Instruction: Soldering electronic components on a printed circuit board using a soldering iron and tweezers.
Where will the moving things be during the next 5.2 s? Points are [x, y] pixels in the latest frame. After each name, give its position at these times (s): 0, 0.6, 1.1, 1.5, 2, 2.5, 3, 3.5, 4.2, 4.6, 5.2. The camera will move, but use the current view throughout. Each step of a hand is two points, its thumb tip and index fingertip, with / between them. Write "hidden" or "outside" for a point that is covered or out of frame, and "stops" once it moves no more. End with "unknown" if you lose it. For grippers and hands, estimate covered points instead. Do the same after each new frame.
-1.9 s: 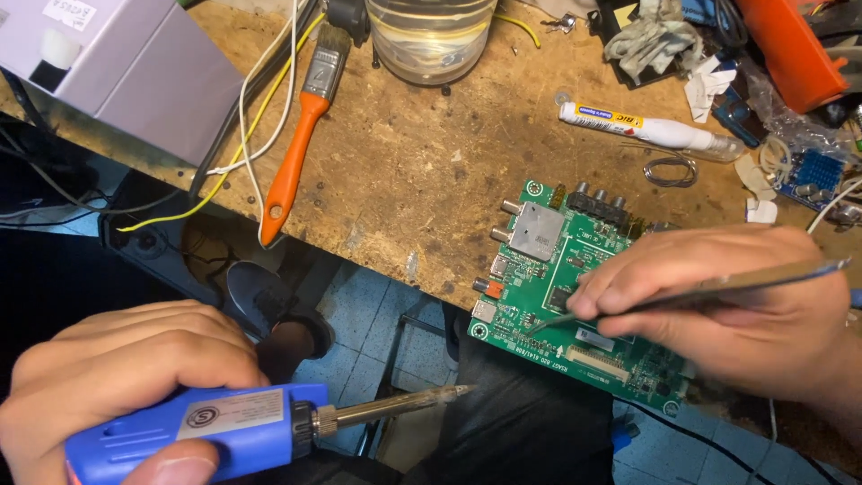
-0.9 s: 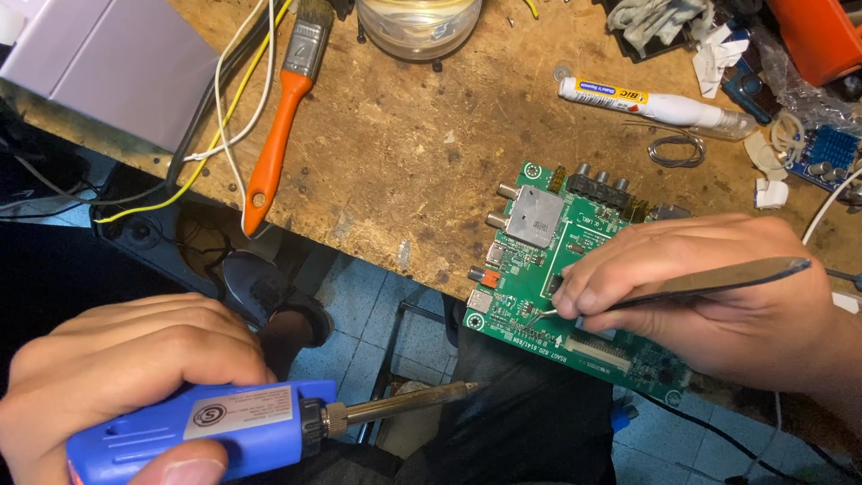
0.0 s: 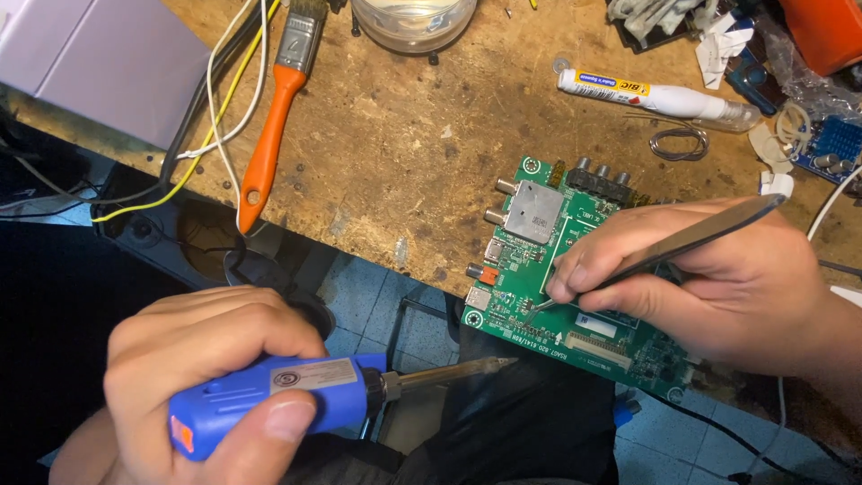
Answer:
blue soldering iron: [342, 391] [362, 365] [369, 352] [372, 354] [372, 356] [376, 366] [377, 371] [353, 380] [348, 369] [374, 369] [376, 363]
metal tweezers: [663, 252] [635, 224] [628, 215] [629, 217] [630, 218] [629, 218] [630, 219] [631, 218] [723, 163] [688, 225] [656, 240]
left hand: [304, 401]/[316, 373] [334, 362]/[330, 347] [344, 342]/[342, 348] [345, 344]/[341, 347] [345, 351]/[342, 351] [351, 365]/[344, 353] [353, 378]/[342, 357] [315, 389]/[320, 359] [306, 374]/[319, 353] [346, 373]/[341, 353] [351, 365]/[343, 351]
right hand: [582, 305]/[574, 289] [576, 284]/[566, 263] [569, 276]/[562, 261] [571, 276]/[564, 260] [573, 278]/[564, 263] [574, 279]/[563, 261] [574, 279]/[563, 261] [576, 280]/[564, 262] [648, 232]/[637, 192] [596, 283]/[597, 265] [584, 289]/[584, 276]

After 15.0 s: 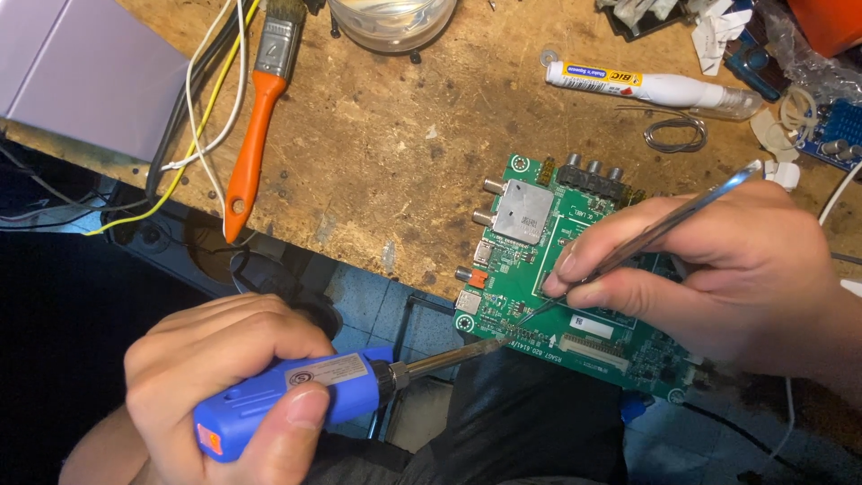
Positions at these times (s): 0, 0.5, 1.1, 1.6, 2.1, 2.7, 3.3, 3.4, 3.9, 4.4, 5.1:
blue soldering iron: [354, 384] [340, 384] [350, 383] [357, 381] [348, 383] [325, 383] [295, 400] [296, 404] [235, 426] [292, 399] [354, 377]
metal tweezers: [642, 238] [645, 237] [642, 238] [640, 240] [642, 238] outside [533, 113] [474, 117] [448, 107] stops
small coil of solder wire: [675, 133] [675, 133] [675, 133] [675, 133] [675, 133] [675, 133] [675, 134] [676, 134] [676, 134] [710, 135] [589, 278]
left hand: [318, 394]/[323, 367] [296, 392]/[309, 365] [319, 389]/[319, 368] [325, 388]/[325, 367] [312, 391]/[318, 363] [278, 380]/[297, 364] [236, 410]/[268, 387] [238, 418]/[270, 393] [147, 439]/[227, 398] [219, 406]/[270, 381] [316, 384]/[321, 357]
right hand: [572, 293]/[570, 279] [575, 294]/[569, 278] [572, 294]/[572, 280] [572, 294]/[571, 277] [572, 294]/[569, 277] [842, 46]/[852, 10] [544, 138]/[526, 96] [467, 136]/[456, 105] [678, 127]/[739, 136] [719, 149]/[743, 125] [594, 301]/[584, 288]

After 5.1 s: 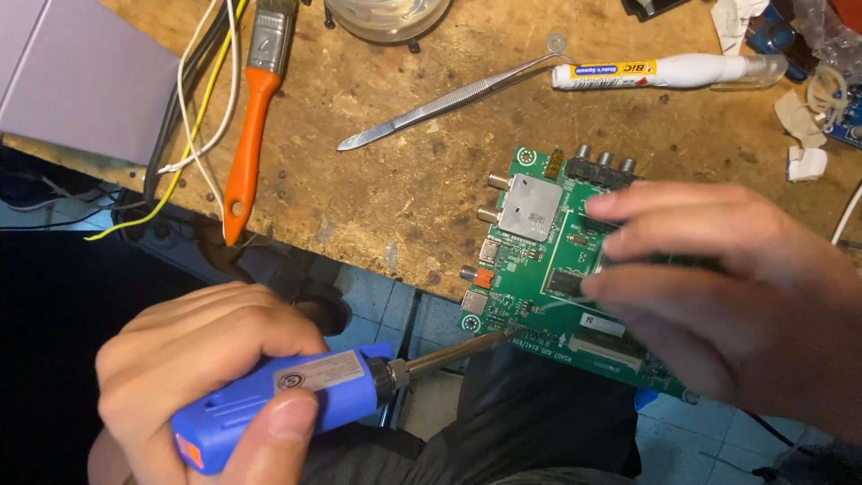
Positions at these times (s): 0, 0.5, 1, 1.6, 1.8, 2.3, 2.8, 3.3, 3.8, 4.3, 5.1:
blue soldering iron: [353, 385] [362, 389] [367, 367] [359, 279] [353, 274] [369, 284] [373, 287] [373, 287] [373, 289] [300, 310] [416, 480]
small coil of solder wire: [598, 273] hidden hidden hidden hidden hidden hidden hidden hidden hidden [589, 316]
left hand: [312, 396]/[320, 363] [322, 398]/[322, 371] [332, 374]/[329, 350] [342, 229]/[326, 284] [333, 221]/[320, 286] [348, 239]/[332, 288] [352, 244]/[340, 287] [352, 244]/[336, 288] [353, 246]/[340, 289] [223, 263]/[283, 297] [345, 467]/[351, 459]
right hand: [603, 298]/[592, 285] [571, 330]/[580, 321] [587, 325]/[572, 313] [611, 358]/[581, 309] [598, 352]/[579, 318] [582, 341]/[580, 322] [579, 341]/[586, 324] [575, 340]/[585, 322] [576, 337]/[588, 324] [590, 342]/[592, 326] [584, 366]/[574, 346]

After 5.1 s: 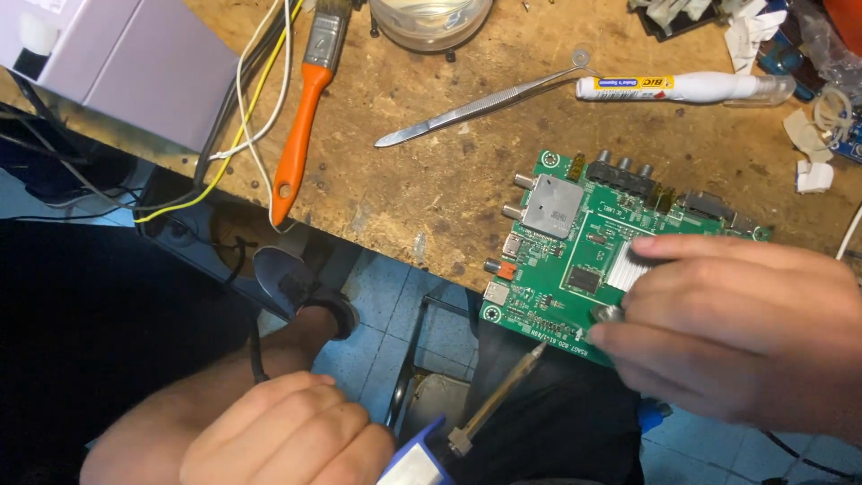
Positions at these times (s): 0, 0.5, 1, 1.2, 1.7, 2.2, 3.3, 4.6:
blue soldering iron: [438, 458] [431, 438] [430, 437] [432, 437] [433, 437] [432, 437] [430, 436] [297, 254]
small coil of solder wire: [606, 314] [607, 333] [606, 331] [607, 330] [608, 330] [607, 329] [609, 323] [692, 163]
left hand: [374, 439]/[375, 437] [381, 403]/[380, 415] [388, 400]/[381, 420] [385, 397]/[379, 421] [378, 389]/[377, 421] [389, 418]/[380, 411] [382, 403]/[381, 418] [323, 241]/[287, 276]
right hand: [601, 360]/[592, 339] [624, 389]/[592, 348] [623, 372]/[593, 344] [618, 375]/[594, 345] [621, 376]/[593, 342] [614, 372]/[593, 342] [618, 380]/[597, 336] [713, 163]/[706, 147]

